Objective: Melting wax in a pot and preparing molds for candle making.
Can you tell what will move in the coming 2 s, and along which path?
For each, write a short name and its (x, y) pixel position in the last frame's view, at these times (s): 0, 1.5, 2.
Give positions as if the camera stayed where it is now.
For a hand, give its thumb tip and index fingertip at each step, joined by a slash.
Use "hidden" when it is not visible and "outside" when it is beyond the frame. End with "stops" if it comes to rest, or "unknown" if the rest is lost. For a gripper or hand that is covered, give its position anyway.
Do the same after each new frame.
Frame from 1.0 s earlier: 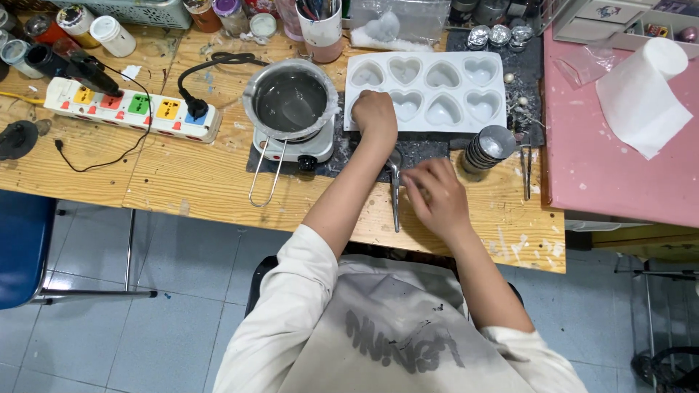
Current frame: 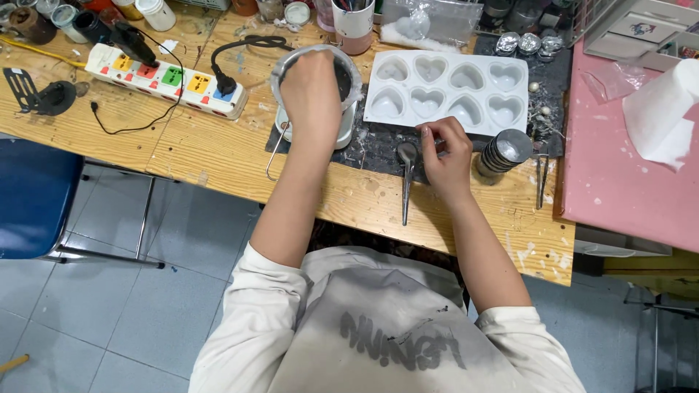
left hand: (321, 68)/(327, 66) (387, 88)/(394, 79) (393, 90)/(402, 80)
right hand: (424, 129)/(420, 129) (415, 123)/(414, 110) (412, 95)/(415, 73)

